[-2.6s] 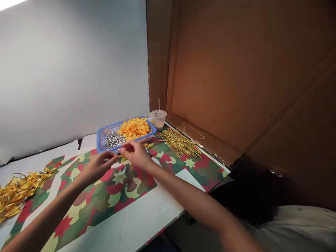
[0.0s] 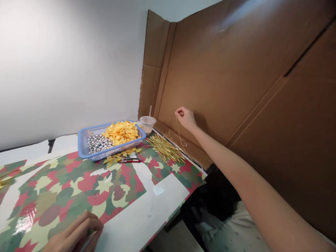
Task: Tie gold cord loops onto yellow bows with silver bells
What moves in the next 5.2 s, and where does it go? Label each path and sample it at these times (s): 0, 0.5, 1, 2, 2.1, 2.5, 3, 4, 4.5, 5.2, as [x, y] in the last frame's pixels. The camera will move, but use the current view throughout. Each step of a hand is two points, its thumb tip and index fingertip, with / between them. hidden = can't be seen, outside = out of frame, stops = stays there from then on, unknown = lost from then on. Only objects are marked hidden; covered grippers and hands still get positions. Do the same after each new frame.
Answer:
thin gold cord: [179, 132] [143, 116] [77, 176] [115, 176] [111, 181] [98, 191] [95, 197] hidden hidden hidden
yellow ribbon bow: hidden hidden [74, 144] [74, 144] [73, 144] [71, 145] [63, 145] [98, 174] [95, 176] [90, 195]
right hand: [174, 112]/[175, 112] [140, 96]/[141, 100] [106, 134]/[107, 137] [122, 153]/[123, 155] [117, 159]/[118, 163] [109, 171]/[109, 177] [109, 179]/[107, 184] [100, 174]/[101, 174] [98, 177]/[100, 177] [95, 192]/[89, 188]

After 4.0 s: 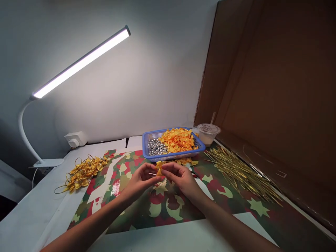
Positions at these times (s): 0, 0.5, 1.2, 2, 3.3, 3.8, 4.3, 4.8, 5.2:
yellow ribbon bow: [159, 169] [157, 171] [154, 185] [151, 205] [150, 201] [150, 203] [149, 203] [136, 207] [137, 222]
left hand: [163, 177]/[156, 171] [155, 173]/[149, 169] [154, 182]/[156, 177] [151, 204]/[146, 213] [151, 199]/[149, 197] [150, 198]/[146, 209] [148, 199]/[144, 208] [144, 205]/[139, 213] [145, 220]/[146, 215]
right hand: [161, 171]/[161, 170] [160, 173]/[160, 173] [157, 184]/[152, 179] [151, 213]/[150, 206] [151, 203]/[153, 203] [153, 200]/[152, 202] [153, 198]/[154, 198] [152, 203]/[148, 199] [151, 212]/[146, 205]

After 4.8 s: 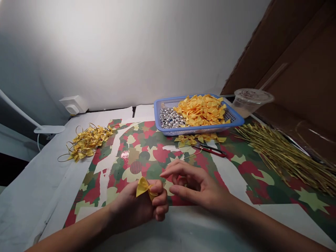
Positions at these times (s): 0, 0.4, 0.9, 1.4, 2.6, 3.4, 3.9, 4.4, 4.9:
thin gold cord: [178, 160] [178, 160] [178, 160] [178, 160] [180, 163] [178, 168] [180, 173] [188, 175] [178, 174]
yellow ribbon bow: [147, 189] [149, 206] [155, 211] [165, 200] [164, 184] [164, 184] [165, 184] [165, 184] [163, 180]
left hand: [158, 187]/[151, 195] [159, 203]/[160, 196] [172, 204]/[171, 203] [165, 189]/[155, 204] [162, 177]/[154, 190] [162, 177]/[154, 190] [162, 177]/[154, 190] [161, 177]/[154, 189] [161, 174]/[155, 185]
right hand: [170, 187]/[162, 179] [169, 197]/[161, 188] [160, 203]/[166, 204] [166, 189]/[171, 191] [184, 157]/[188, 165] [182, 167]/[183, 173] [187, 174]/[187, 177] [197, 177]/[201, 179] [180, 171]/[186, 177]

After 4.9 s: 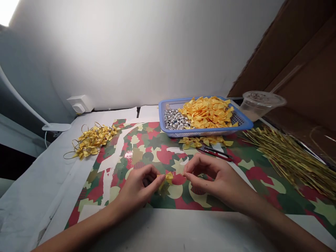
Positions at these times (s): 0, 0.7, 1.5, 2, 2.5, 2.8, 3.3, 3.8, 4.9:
thin gold cord: [183, 176] [186, 171] [191, 177] [195, 182] [199, 200] [192, 209] [191, 212] [190, 217] [189, 224]
left hand: [165, 175]/[158, 185] [164, 174]/[161, 182] [173, 187]/[171, 188] [173, 232]/[169, 247] [161, 181]/[161, 179] [162, 182]/[162, 184] [162, 180]/[163, 181] [163, 176]/[160, 181] [161, 176]/[161, 182]
right hand: [184, 173]/[190, 179] [188, 163]/[190, 167] [172, 174]/[174, 180] [227, 127]/[229, 132] [193, 157]/[196, 163] [173, 179]/[176, 187] [177, 178]/[173, 184] [176, 178]/[174, 186] [175, 178]/[175, 189]

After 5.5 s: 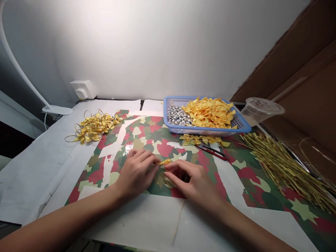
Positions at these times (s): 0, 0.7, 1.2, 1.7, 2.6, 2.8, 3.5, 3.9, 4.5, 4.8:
thin gold cord: [183, 205] [184, 199] [187, 195] [188, 191] [208, 169] [192, 169] [163, 176] [161, 177] [158, 177] [157, 178]
yellow ribbon bow: [165, 162] [165, 163] [169, 170] [175, 186] [177, 212] [152, 169] [153, 176] stops
left hand: [157, 162]/[157, 166] [157, 162]/[159, 167] [162, 168]/[164, 172] [168, 178]/[172, 185] [169, 198]/[173, 207] [147, 156]/[154, 161] [143, 145]/[146, 151] [145, 149]/[147, 156] stops
right hand: [167, 172]/[165, 173] [167, 169]/[166, 172] [171, 162]/[168, 167] [178, 156]/[177, 160] [249, 115]/[255, 121] [214, 133]/[214, 132] [158, 112]/[158, 113] [165, 120]/[166, 121] [142, 134]/[144, 133] [139, 137]/[142, 137]

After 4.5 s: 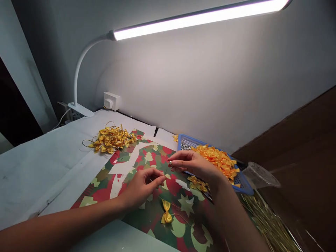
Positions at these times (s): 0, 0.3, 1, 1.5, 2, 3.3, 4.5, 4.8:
thin gold cord: [178, 216] [177, 216] [177, 216] [177, 216] [177, 215] [184, 213] stops
small silver bell: [170, 164] [167, 166] [165, 172] [165, 172] [166, 171] hidden hidden hidden
right hand: [171, 163]/[170, 162] [167, 165]/[167, 165] [166, 175]/[164, 171] [167, 174]/[166, 169] [169, 177]/[169, 169] [183, 162]/[181, 159] [181, 157]/[183, 156] [182, 158]/[184, 157]

